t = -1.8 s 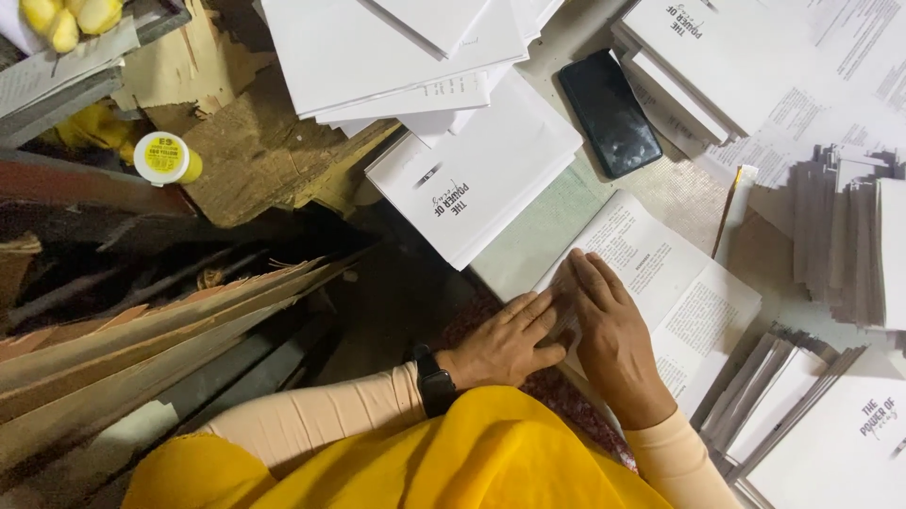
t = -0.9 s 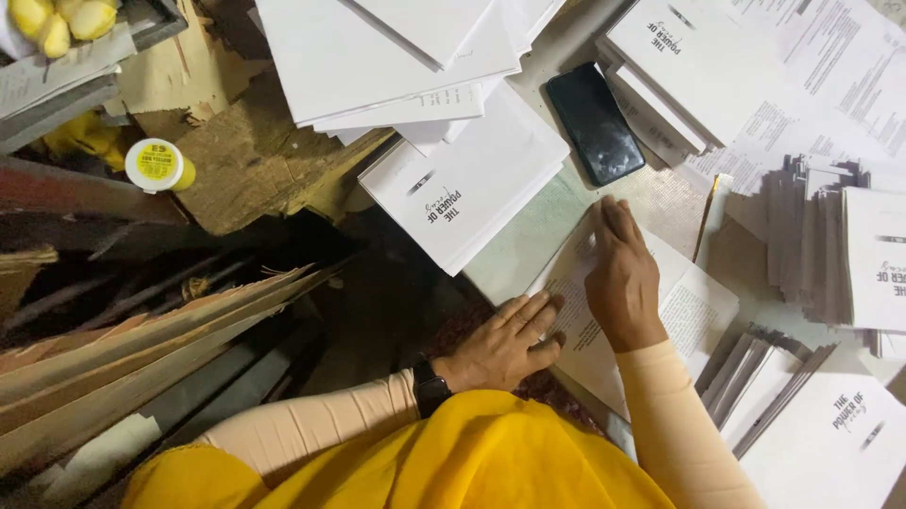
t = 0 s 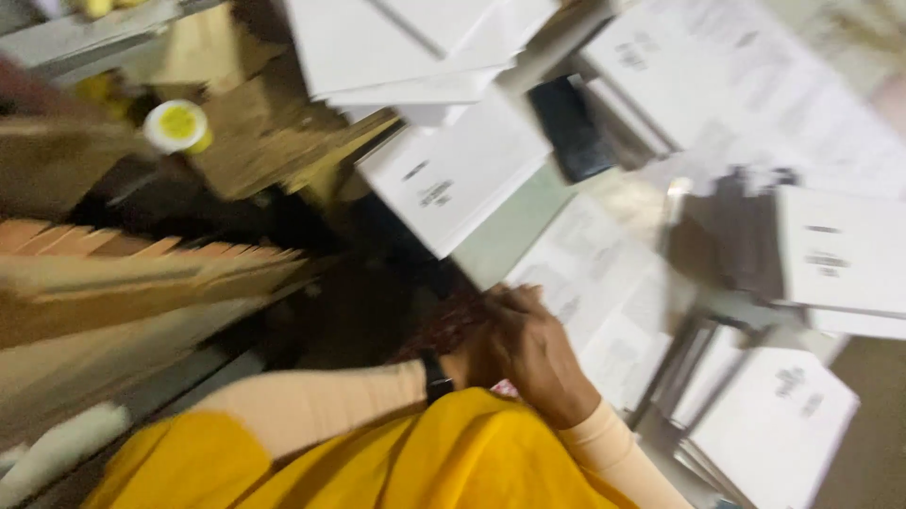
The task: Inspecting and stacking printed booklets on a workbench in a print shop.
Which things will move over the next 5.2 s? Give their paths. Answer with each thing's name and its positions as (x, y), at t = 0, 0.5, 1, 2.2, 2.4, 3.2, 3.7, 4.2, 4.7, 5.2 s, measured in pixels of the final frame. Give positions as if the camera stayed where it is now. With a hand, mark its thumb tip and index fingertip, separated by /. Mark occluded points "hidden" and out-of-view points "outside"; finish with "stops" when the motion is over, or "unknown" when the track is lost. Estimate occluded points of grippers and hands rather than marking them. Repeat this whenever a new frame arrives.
white printed booklet: (587, 297) (590, 298) (598, 293) (606, 298) (607, 297) (591, 300) (617, 300) (588, 294) (580, 294) (596, 301)
flat metal strip: (674, 219) (670, 209) (587, 226) hidden hidden (647, 235) (681, 201) stops
left hand: (532, 339)/(533, 327) (531, 334)/(536, 317) (530, 331)/(526, 318) (528, 265)/(541, 263) (549, 242)/(560, 243) (515, 295)/(557, 241) (546, 289)/(552, 215) (528, 286)/(519, 242) (525, 287)/(519, 247) (532, 289)/(528, 252)
right hand: (482, 332)/(473, 311) (666, 218)/(680, 224) (600, 236)/(585, 225) (559, 262)/(552, 259) (560, 271)/(548, 271) (662, 245)/(669, 237) (649, 325)/(702, 297) (611, 360)/(714, 327) (607, 361)/(669, 335) (618, 357)/(651, 341)

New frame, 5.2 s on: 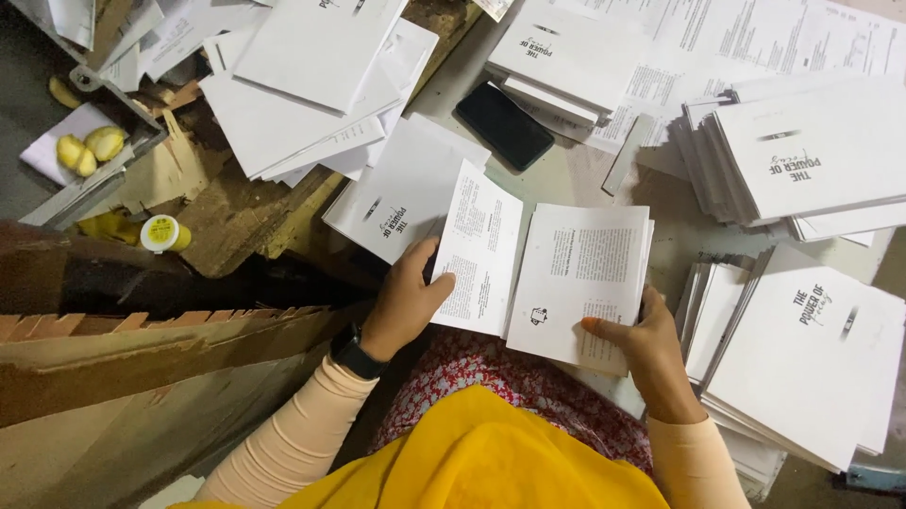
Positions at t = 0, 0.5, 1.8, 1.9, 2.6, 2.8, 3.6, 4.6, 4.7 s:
white printed booklet: (531, 271) (529, 269) (589, 265) (585, 271) (578, 269) (575, 264) (616, 288) (632, 304) (633, 304)
left hand: (459, 277)/(455, 246) (472, 274)/(473, 240) (516, 268)/(512, 259) (523, 275)/(517, 244) (534, 269)/(535, 244) (535, 270)/(529, 261) (582, 287)/(592, 276) (601, 295)/(612, 284) (604, 296)/(613, 286)
right hand: (567, 319)/(608, 296) (567, 299)/(591, 273) (593, 293)/(601, 268) (592, 297)/(604, 265) (582, 291)/(607, 260) (599, 285)/(605, 270) (657, 292)/(637, 274) (638, 307)/(622, 295) (637, 306)/(620, 294)

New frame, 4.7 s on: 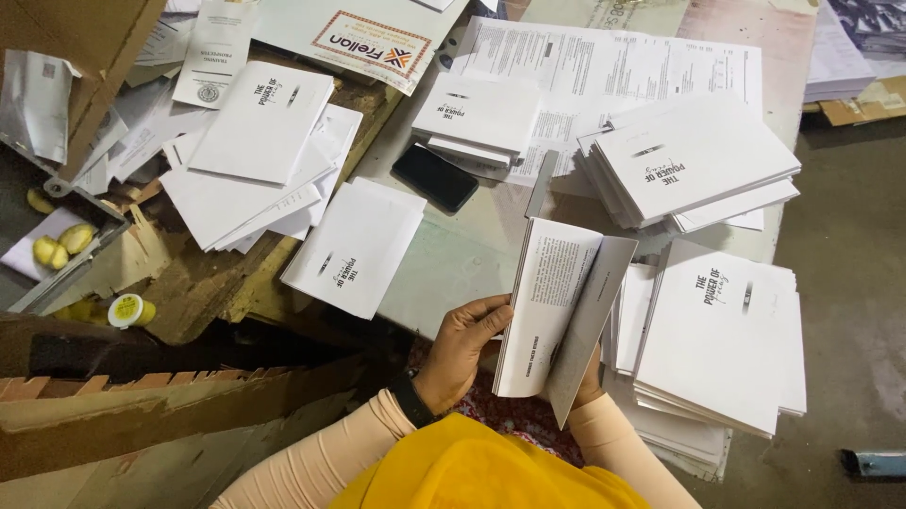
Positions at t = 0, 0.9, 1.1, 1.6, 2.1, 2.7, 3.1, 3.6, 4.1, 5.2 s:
white printed booklet: (561, 314) (566, 320) (568, 320) (566, 320) (570, 321) (566, 322) (561, 319) (549, 315) (541, 313) (538, 316)
right hand: (579, 319)/(562, 310) (592, 332)/(576, 327) (594, 334)/(578, 330) (596, 334)/(580, 332) (599, 339)/(582, 340) (598, 336)/(581, 339) (576, 301)/(555, 309) (575, 293)/(550, 306) (574, 291)/(548, 304) (568, 285)/(546, 300)

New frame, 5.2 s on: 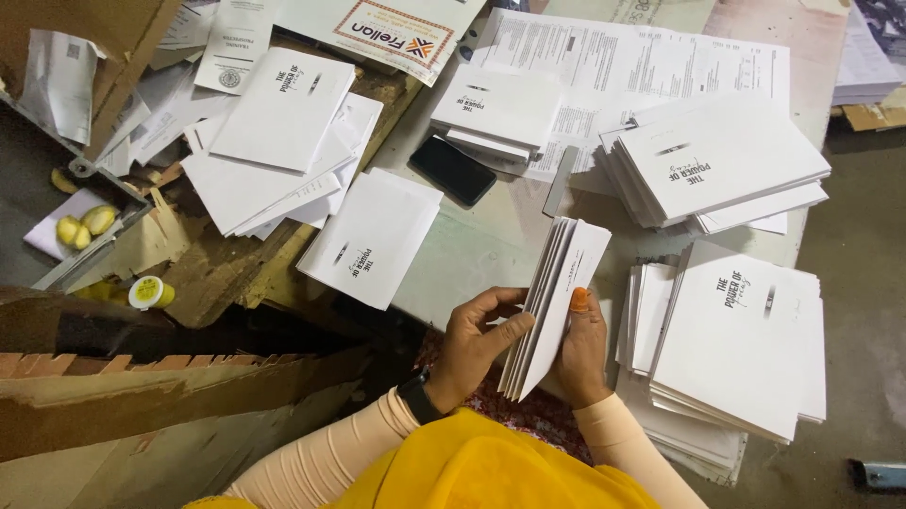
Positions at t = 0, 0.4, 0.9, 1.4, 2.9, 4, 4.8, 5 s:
white printed booklet: (555, 308) (556, 308) (551, 308) (549, 309) (500, 266) (505, 99) stops
left hand: (533, 314)/(536, 295) (537, 297)/(540, 292) (518, 278)/(525, 284) (513, 299)/(521, 284) (465, 278)/(460, 259) (462, 270)/(460, 270) (471, 275)/(467, 278) (471, 276)/(469, 282)
right hand: (586, 279)/(563, 293) (583, 283)/(560, 296) (581, 286)/(561, 298) (579, 286)/(559, 298) (524, 308)/(527, 283) (520, 120)/(543, 110) (531, 175)/(540, 165) (542, 248)/(552, 224)

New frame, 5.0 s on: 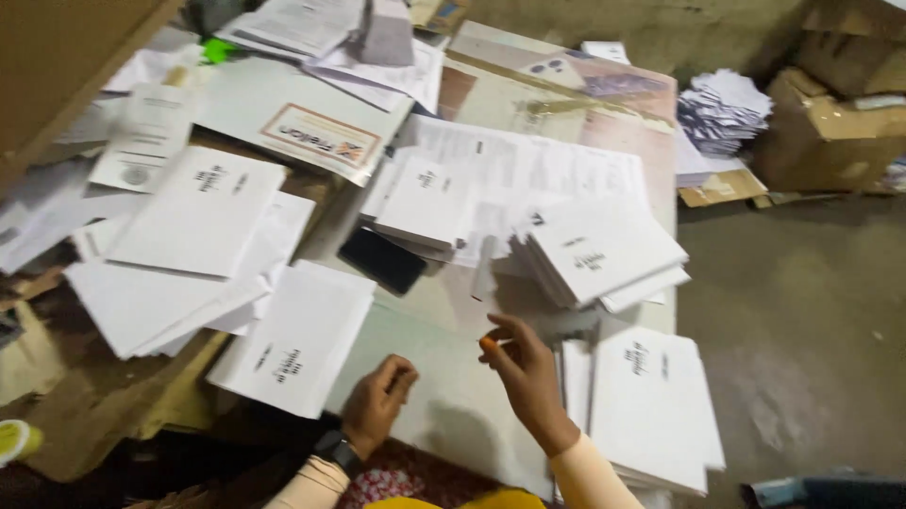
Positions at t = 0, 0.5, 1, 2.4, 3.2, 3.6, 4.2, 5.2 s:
white booklet with title cover: (648, 403) (648, 403) (645, 403) (486, 403) (465, 366) (466, 379) (456, 381) (461, 394)
left hand: (415, 373)/(411, 379) (488, 393)/(493, 388) (607, 437)/(586, 384) (459, 426)/(446, 389) (459, 427)/(451, 399) (447, 420)/(458, 406) (428, 417)/(432, 381) (293, 381)/(314, 350)
right hand: (484, 344)/(489, 318) (676, 468)/(678, 445) (714, 457)/(717, 432) (494, 436)/(512, 400) (471, 431)/(463, 401) (462, 454)/(460, 412) (453, 449)/(450, 414) (474, 445)/(501, 379)

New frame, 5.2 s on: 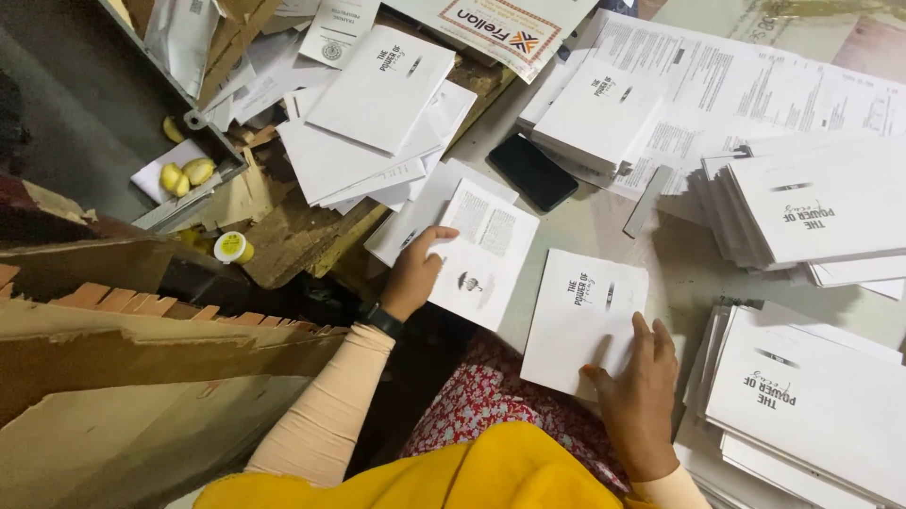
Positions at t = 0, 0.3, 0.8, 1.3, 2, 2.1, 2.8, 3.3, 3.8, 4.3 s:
white booklet with title cover: (585, 322) (586, 321) (622, 301) (588, 270) (609, 287) (615, 291) (585, 285) (584, 285) (626, 303) (608, 313)
folded pages with umbrella illustration: (478, 254) (475, 247) (464, 243) stops
left hand: (432, 260)/(454, 238) (438, 255)/(451, 229) (556, 337)/(571, 315) (534, 307)/(517, 312) (534, 324)/(545, 302) (533, 324)/(563, 302) (534, 319)/(537, 310) (498, 279)/(488, 241) (563, 337)/(580, 307) (558, 337)/(549, 311)
right hand: (589, 372)/(639, 317) (590, 369)/(643, 317) (625, 322)/(635, 308) (542, 330)/(542, 302) (582, 348)/(573, 346) (627, 333)/(609, 331) (557, 359)/(557, 319) (557, 364)/(555, 325) (672, 347)/(625, 299) (605, 360)/(617, 342)

